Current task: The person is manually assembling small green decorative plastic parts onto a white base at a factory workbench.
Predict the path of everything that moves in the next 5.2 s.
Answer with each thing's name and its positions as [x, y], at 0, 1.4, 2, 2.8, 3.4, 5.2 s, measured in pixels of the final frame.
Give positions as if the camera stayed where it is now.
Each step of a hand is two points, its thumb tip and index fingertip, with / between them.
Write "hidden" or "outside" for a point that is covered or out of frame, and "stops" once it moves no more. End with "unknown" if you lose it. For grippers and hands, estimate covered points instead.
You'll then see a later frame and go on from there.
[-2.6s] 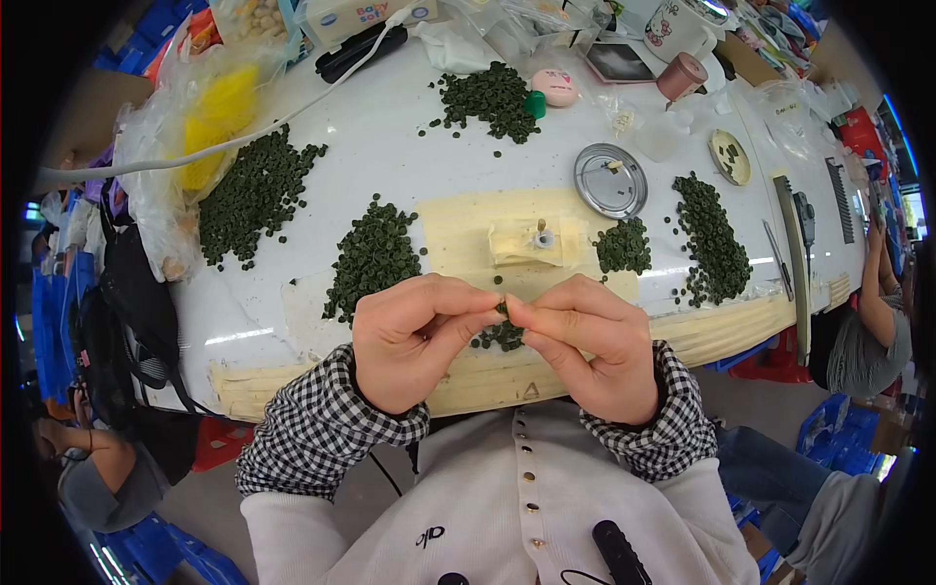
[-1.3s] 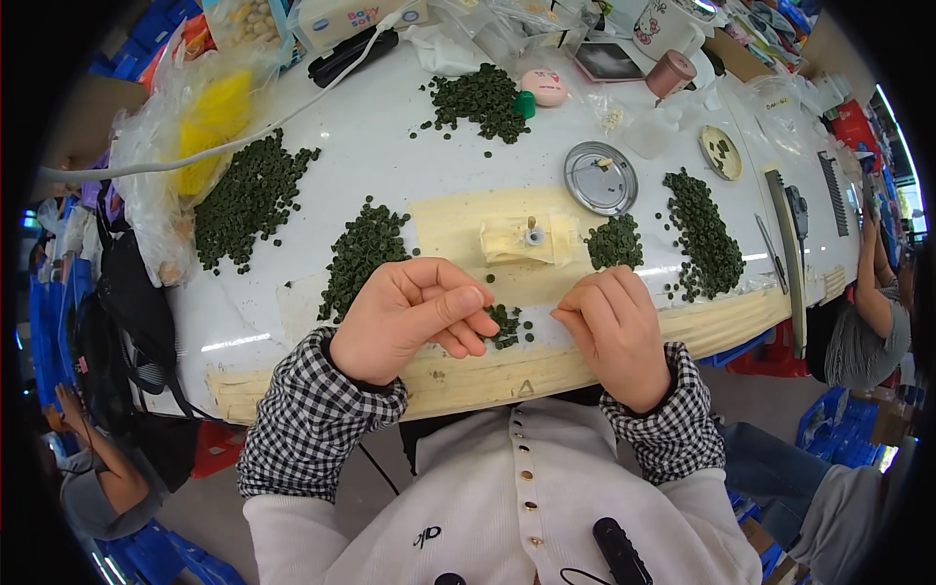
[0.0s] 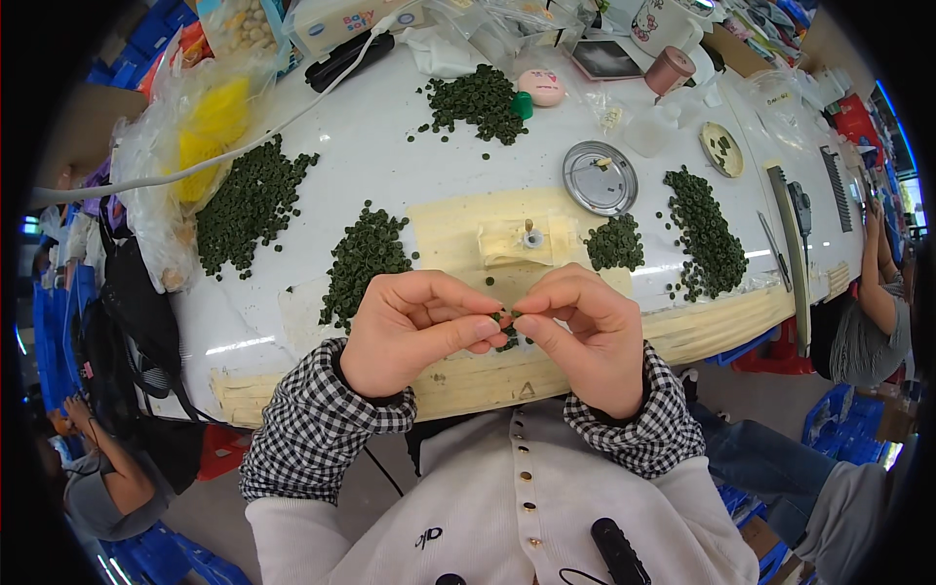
thin glue applicator stick: [531, 228] [531, 228] [531, 228] [515, 300] [540, 230] [528, 228]
right hand: [523, 328]/[518, 306] [517, 333]/[502, 306] [549, 241]/[560, 207] [535, 284]/[532, 270] [558, 221]/[572, 215] [523, 340]/[497, 308]

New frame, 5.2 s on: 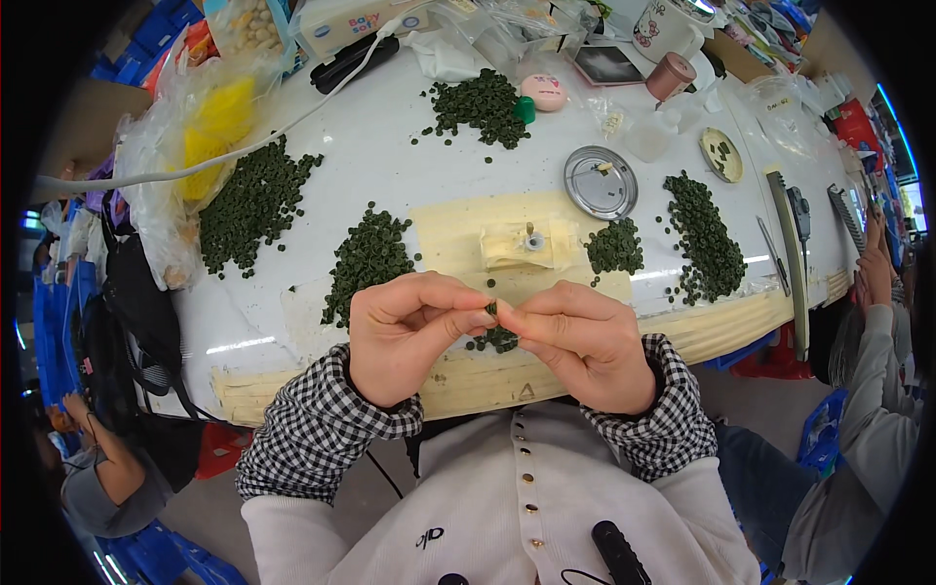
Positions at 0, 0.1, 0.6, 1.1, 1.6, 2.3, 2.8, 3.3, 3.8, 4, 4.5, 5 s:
left hand: [473, 320]/[485, 303] [473, 321]/[484, 304] [476, 321]/[482, 301] [460, 306]/[471, 287] [423, 349]/[426, 330] [415, 340]/[411, 331] [378, 347]/[359, 325] [375, 345]/[360, 315] [374, 339]/[367, 303] [372, 344]/[370, 315] [329, 303]/[353, 282] [319, 300]/[342, 274]
right hand: [524, 341]/[499, 309] [524, 342]/[499, 310] [541, 322]/[522, 290] [580, 321]/[570, 293] [500, 359]/[495, 342] [464, 339]/[461, 326] [461, 343]/[450, 326] [416, 351]/[399, 320] [403, 340]/[388, 324] [405, 342]/[390, 329] [376, 323]/[363, 309] [426, 310]/[403, 294]

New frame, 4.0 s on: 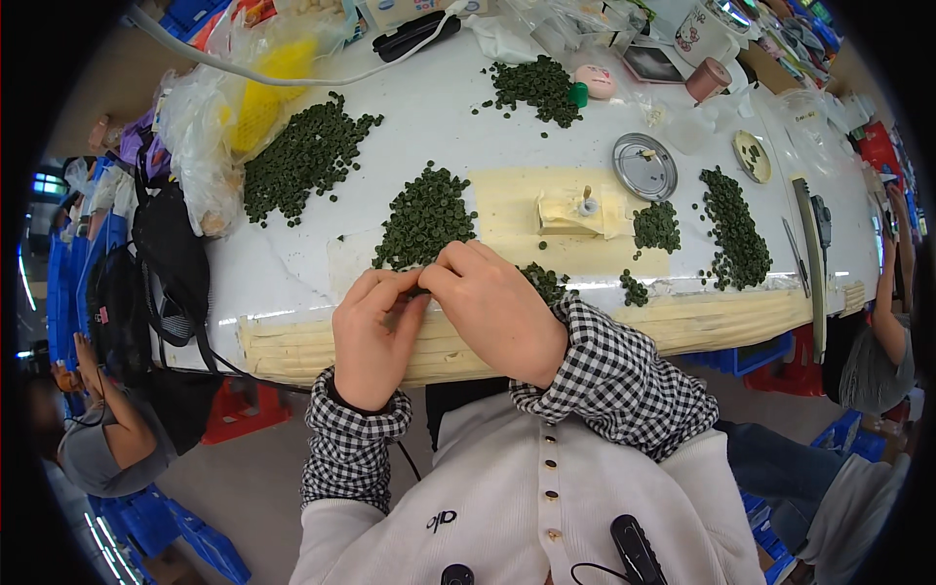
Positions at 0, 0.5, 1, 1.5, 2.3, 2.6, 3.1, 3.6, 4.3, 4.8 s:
left hand: [416, 300]/[418, 270] [381, 251]/[406, 234] [371, 247]/[395, 225] [457, 244]/[497, 251] [545, 254]/[569, 251] [544, 259]/[567, 253] [542, 259]/[561, 249] [546, 267]/[561, 265] [544, 263]/[548, 255] [549, 266]/[555, 255]
right hand: [449, 300]/[437, 285] [429, 272]/[419, 256] [491, 251]/[473, 231] [673, 266]/[677, 259] [633, 276]/[632, 264] [629, 276]/[633, 267] [591, 283]/[585, 258] [582, 283]/[577, 261] [570, 288]/[568, 258] [579, 287]/[574, 257]

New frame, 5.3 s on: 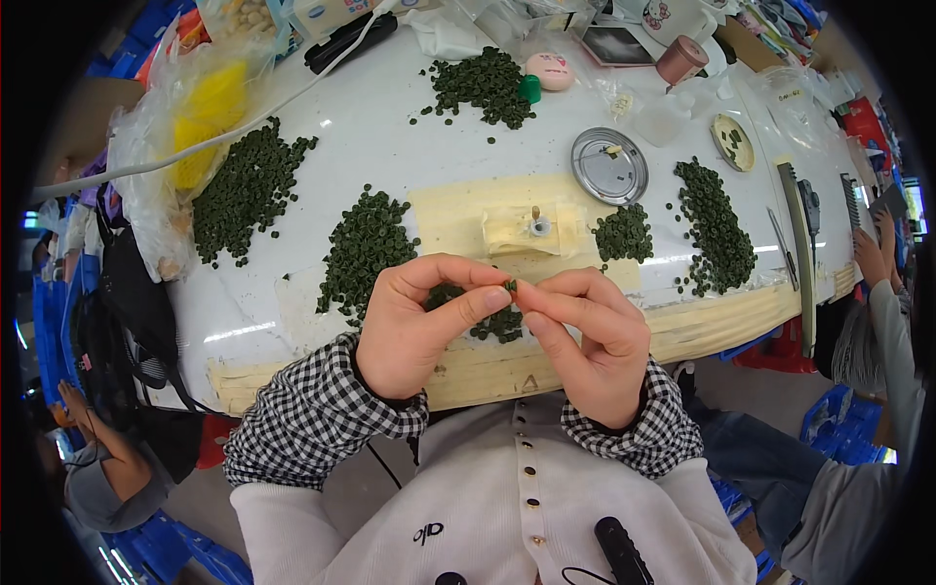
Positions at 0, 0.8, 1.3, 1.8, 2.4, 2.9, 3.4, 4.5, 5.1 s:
thin glue applicator stick: [535, 214] [535, 214] [525, 285] [521, 284] [549, 321] [570, 351] hidden [564, 228] hidden
small green plastic piece: [510, 285] [508, 282] [513, 291] [511, 290] [497, 272] [484, 256] [484, 256] [500, 274] [501, 279]
left hand: [495, 296]/[501, 282] [495, 293]/[502, 277] [499, 299]/[505, 283] [499, 298]/[505, 284] [487, 285]/[490, 270] [475, 273]/[477, 256] [477, 273]/[479, 255] [489, 288]/[491, 269] [489, 295]/[491, 270]
right hand: [531, 320]/[523, 287] [561, 218]/[569, 202] [536, 262]/[549, 254] [534, 265]/[548, 254] [553, 216]/[563, 195] [597, 224]/[596, 208] [561, 346]/[581, 335] [586, 223]/[592, 205] [559, 300]/[545, 256]

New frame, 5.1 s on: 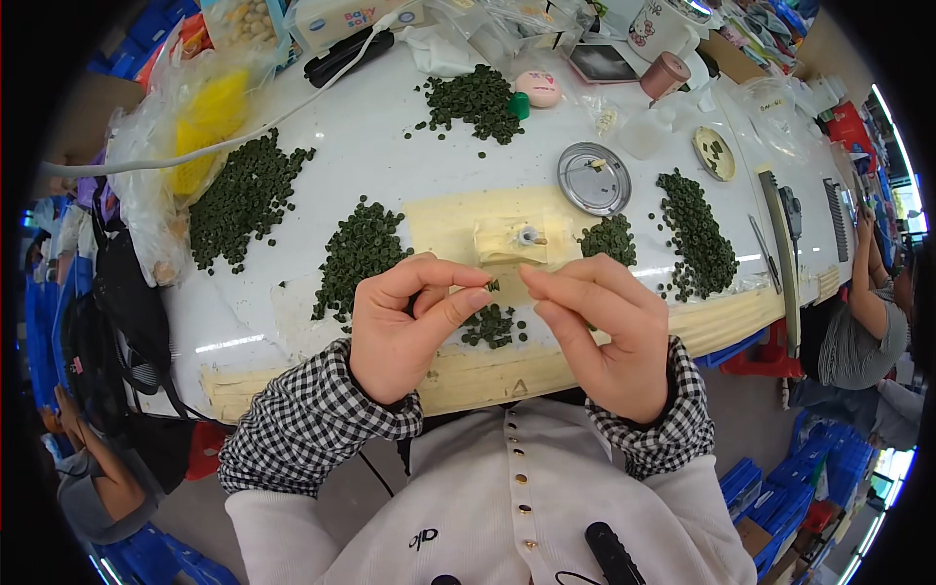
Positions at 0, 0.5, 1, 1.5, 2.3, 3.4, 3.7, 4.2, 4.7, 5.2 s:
left hand: [481, 301]/[483, 277] [484, 304]/[490, 285] [483, 308]/[488, 286] [486, 312]/[489, 288] [468, 329]/[475, 311] unknown
right hand: [548, 304]/[535, 262] [520, 331]/[504, 289] [525, 327]/[506, 286] [527, 330]/[506, 290] [531, 360]/[518, 348] [627, 300]/[612, 288] [633, 301]/[618, 288] [587, 314]/[597, 309] [587, 313]/[599, 311] [583, 312]/[582, 303]

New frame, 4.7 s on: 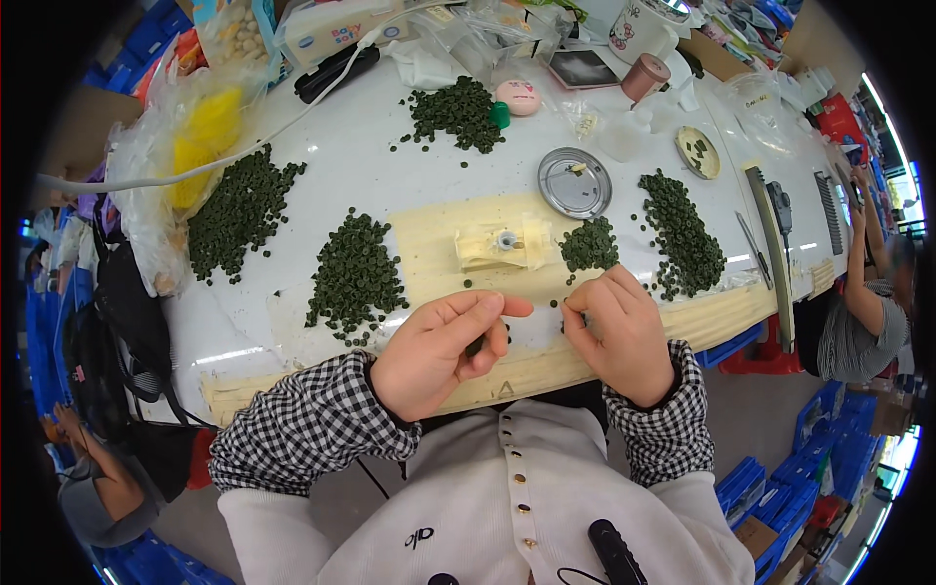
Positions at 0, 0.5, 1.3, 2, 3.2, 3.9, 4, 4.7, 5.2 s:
left hand: [490, 306]/[523, 311] [492, 321]/[521, 314] [495, 321]/[513, 307] [495, 319]/[512, 311] [492, 317]/[503, 317] [491, 329]/[493, 302] [487, 330]/[492, 304] [485, 335]/[497, 312] [485, 327]/[491, 305]
right hand: [570, 315]/[581, 312] [566, 315]/[564, 305] [544, 335]/[537, 311] [533, 331]/[531, 313] [522, 339]/[515, 317] [520, 334]/[515, 307] [520, 336]/[513, 308] [517, 347]/[506, 318] [520, 343]/[511, 311]

